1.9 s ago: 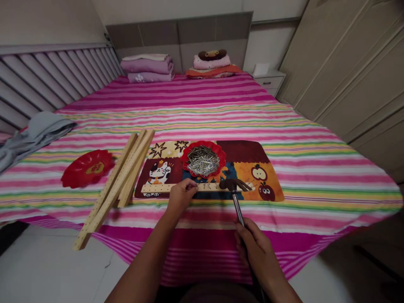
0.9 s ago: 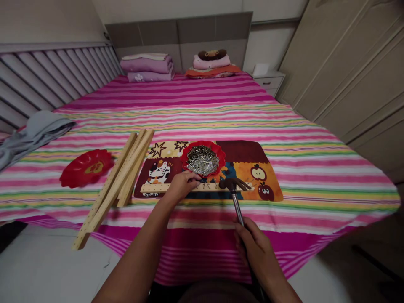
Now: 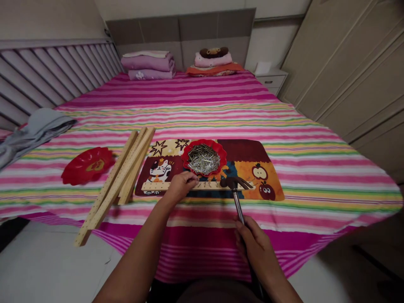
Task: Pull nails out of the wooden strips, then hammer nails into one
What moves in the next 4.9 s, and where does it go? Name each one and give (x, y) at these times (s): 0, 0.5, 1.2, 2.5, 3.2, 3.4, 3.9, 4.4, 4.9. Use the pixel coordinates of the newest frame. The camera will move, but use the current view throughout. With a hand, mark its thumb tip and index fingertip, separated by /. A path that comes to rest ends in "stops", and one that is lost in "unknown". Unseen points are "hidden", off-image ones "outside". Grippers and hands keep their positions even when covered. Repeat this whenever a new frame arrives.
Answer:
left hand: (196, 181)/(197, 183) (195, 183)/(197, 182) (195, 185)/(197, 187) (204, 176)/(205, 179) (203, 174)/(203, 179) (206, 175)/(207, 177) (207, 180)/(209, 182) (209, 183)/(210, 182) (204, 182)/(205, 185)

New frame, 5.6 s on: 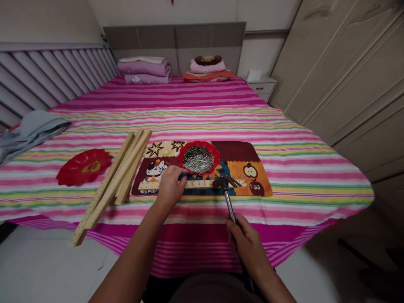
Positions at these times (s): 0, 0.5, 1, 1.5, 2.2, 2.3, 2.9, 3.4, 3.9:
claw hammer: (229, 205) (231, 206) (230, 206) (230, 206) (235, 206) (241, 207) (270, 231) (269, 231) (255, 236)
wooden strip studded with nails: (193, 183) (193, 183) (193, 183) (193, 183) (193, 183) (193, 183) (192, 185) (214, 186) (213, 186)
left hand: (183, 177)/(188, 174) (194, 179)/(196, 178) (191, 176)/(194, 177) (196, 173)/(198, 174) (195, 174)/(196, 179) (197, 174)/(197, 180) (171, 192)/(175, 183) (197, 190)/(199, 184) (198, 189)/(200, 183)
right hand: (226, 218)/(226, 224) (227, 219)/(227, 225) (227, 218)/(226, 223) (227, 218)/(226, 222) (230, 218)/(231, 224) (236, 219)/(234, 221) (264, 242)/(260, 239) (262, 244)/(258, 241) (251, 245)/(247, 247)

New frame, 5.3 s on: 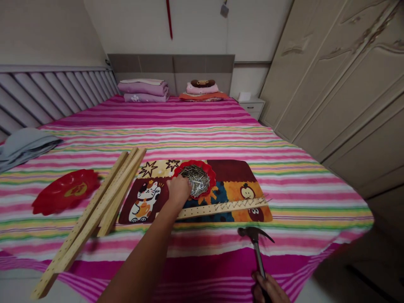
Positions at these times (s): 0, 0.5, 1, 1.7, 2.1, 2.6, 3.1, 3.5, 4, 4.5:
left hand: (189, 184)/(190, 187) (203, 200)/(200, 198) unknown

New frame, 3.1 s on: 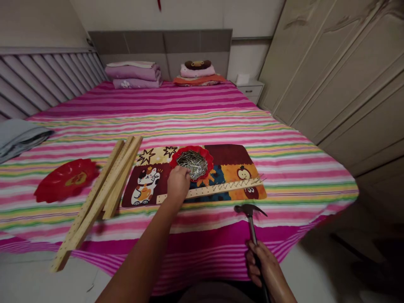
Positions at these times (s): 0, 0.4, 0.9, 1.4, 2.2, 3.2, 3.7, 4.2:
left hand: (187, 175)/(190, 173) (187, 173)/(190, 174) (194, 174)/(193, 172) (204, 186)/(199, 183) (206, 191)/(209, 192) (202, 185)/(204, 183) (212, 179)/(214, 184) (214, 183)/(214, 185)

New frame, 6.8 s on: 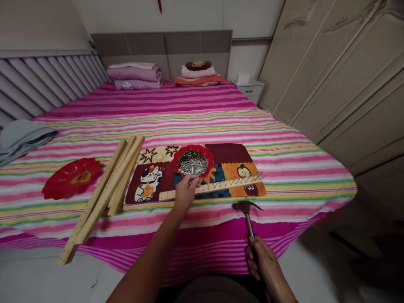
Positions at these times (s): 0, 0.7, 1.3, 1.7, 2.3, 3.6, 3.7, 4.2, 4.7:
claw hammer: (250, 227) (250, 228) (248, 223) (220, 201) (252, 225) (249, 226) (249, 226) (249, 226) (226, 211)
left hand: (197, 179)/(198, 179) (201, 183)/(203, 180) (202, 184)/(204, 184) (201, 185)/(204, 186) (189, 174)/(190, 174) (200, 187)/(202, 188) (201, 187)/(203, 187) (201, 189)/(205, 190) (201, 190)/(204, 192)
right hand: (249, 234)/(246, 241) (249, 235)/(246, 241) (247, 234)/(247, 244) (223, 215)/(224, 225) (249, 237)/(246, 242) (248, 233)/(247, 241) (248, 233)/(247, 241) (248, 234)/(247, 244) (229, 224)/(228, 232)

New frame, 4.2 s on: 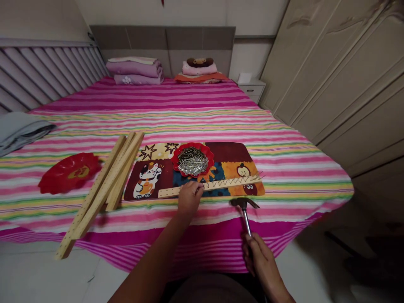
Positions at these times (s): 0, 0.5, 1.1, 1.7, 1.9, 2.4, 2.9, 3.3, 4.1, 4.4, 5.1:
claw hammer: (247, 224) (225, 209) (250, 223) (250, 223) (250, 224) (250, 224) (250, 224) (213, 197) (249, 222) stops
left hand: (201, 187)/(204, 188) (200, 188)/(203, 189) (186, 169)/(188, 168) (188, 164)/(190, 165) (190, 172)/(190, 170) (196, 180)/(195, 181) (195, 184)/(198, 184) (195, 184)/(198, 185) (183, 169)/(187, 172) (182, 169)/(183, 169) (194, 186)/(194, 187)
right hand: (246, 232)/(245, 241) (228, 222)/(227, 230) (251, 232)/(246, 238) (250, 230)/(245, 236) (250, 231)/(245, 236) (249, 230)/(246, 236) (248, 233)/(246, 239) (216, 212)/(216, 222) (249, 231)/(246, 238) stops

